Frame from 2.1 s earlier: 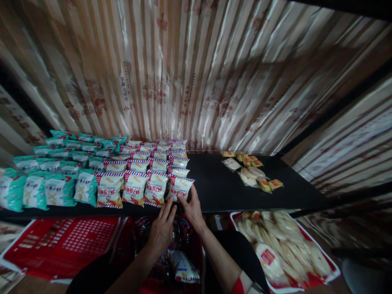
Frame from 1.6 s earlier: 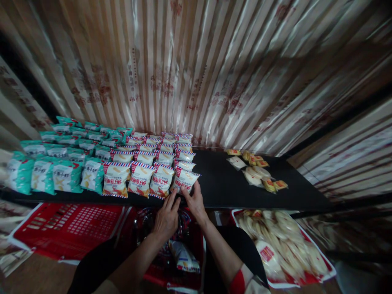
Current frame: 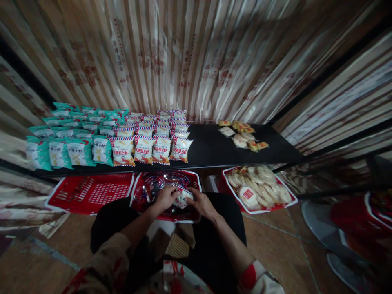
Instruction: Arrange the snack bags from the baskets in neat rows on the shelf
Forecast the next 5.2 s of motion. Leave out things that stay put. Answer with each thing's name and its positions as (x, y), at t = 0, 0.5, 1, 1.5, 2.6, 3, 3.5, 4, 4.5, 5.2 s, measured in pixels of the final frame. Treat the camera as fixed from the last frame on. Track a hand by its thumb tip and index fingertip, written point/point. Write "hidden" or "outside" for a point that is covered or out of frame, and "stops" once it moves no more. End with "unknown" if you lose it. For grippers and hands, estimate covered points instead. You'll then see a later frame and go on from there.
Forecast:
white snack bag with striped edges: (183, 198) (180, 194) (173, 174) (170, 156) (164, 151) (163, 151) (164, 150) (163, 149) (162, 148) (161, 146)
left hand: (178, 192)/(180, 193) (171, 199)/(174, 189) (165, 186)/(164, 176) (160, 170)/(159, 161) (147, 158)/(146, 150) (147, 158)/(145, 150) (151, 150)/(147, 140) (146, 150)/(142, 142) stops
right hand: (185, 198)/(185, 190) (188, 187)/(189, 183) (174, 184)/(175, 173) (169, 163)/(174, 155) (166, 158)/(176, 149) (165, 158)/(175, 149) (166, 158)/(175, 149) (165, 156)/(174, 147) (163, 154)/(172, 146) (163, 154)/(170, 144)

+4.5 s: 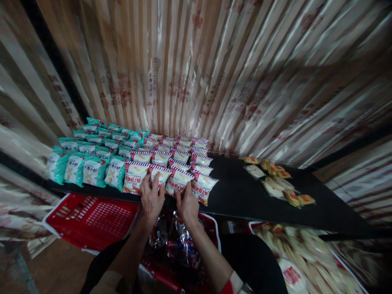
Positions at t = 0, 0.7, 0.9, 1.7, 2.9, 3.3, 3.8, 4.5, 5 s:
white snack bag with striped edges: (203, 188) (203, 188) (203, 188) (203, 188) (198, 182) (197, 183) (199, 182) (196, 189) (196, 189)
left hand: (161, 185)/(159, 174) (162, 184)/(158, 173) (164, 185)/(158, 172) (170, 191)/(161, 176) (177, 190)/(173, 176) (169, 188)/(163, 175) unknown
right hand: (179, 191)/(190, 181) (179, 190)/(188, 179) (179, 190)/(188, 178) (203, 206)/(217, 193) (190, 190)/(198, 177) (192, 195)/(201, 182) (185, 199)/(183, 187) (196, 243)/(189, 236) (189, 249)/(186, 240)

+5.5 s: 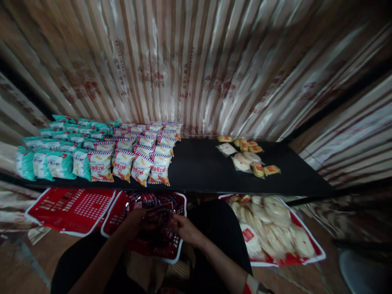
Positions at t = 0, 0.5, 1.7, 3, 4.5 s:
dark red foil snack packet: (157, 223) (189, 195) (206, 161) (195, 140) (190, 139)
right hand: (170, 225)/(168, 228) (203, 203)/(199, 207) (209, 157)/(209, 155) unknown

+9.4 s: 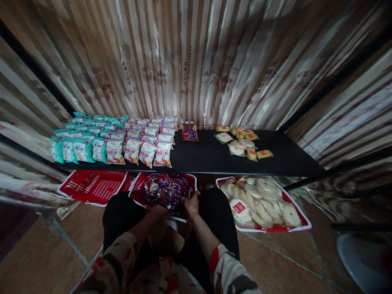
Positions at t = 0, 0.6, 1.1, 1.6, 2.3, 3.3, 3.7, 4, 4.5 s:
dark red foil snack packet: hidden hidden (168, 191) (168, 190) (180, 188) (200, 159) (196, 142) (194, 138) (193, 131)
left hand: (166, 218)/(166, 215) (174, 217)/(173, 220) unknown
right hand: (187, 199)/(197, 190) (185, 197)/(188, 187) (175, 187)/(176, 183) (173, 184)/(172, 183) (190, 177)/(191, 178) (202, 160)/(203, 160) (200, 142)/(200, 140) (199, 139)/(199, 136) (197, 132)/(200, 129)

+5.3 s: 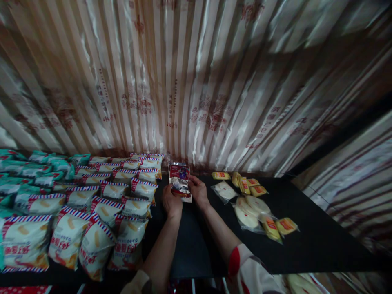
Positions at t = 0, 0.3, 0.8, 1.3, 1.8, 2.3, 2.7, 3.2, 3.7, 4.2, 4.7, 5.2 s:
dark red foil snack packet: (180, 180) (178, 174) (178, 170) (178, 170) (176, 169) (176, 168) (176, 170) stops
left hand: (172, 194)/(174, 184) (172, 185)/(173, 176) (174, 185)/(173, 176) (176, 186)/(174, 177) (174, 186)/(172, 180) (174, 187)/(174, 181) (176, 194)/(177, 186) outside outside outside outside outside
right hand: (189, 181)/(186, 176) (187, 173)/(183, 169) (183, 176)/(181, 170) (182, 178)/(182, 172) (177, 180)/(176, 172) (177, 179)/(176, 172) (182, 180)/(181, 175) (166, 282)/(161, 273) outside outside outside outside

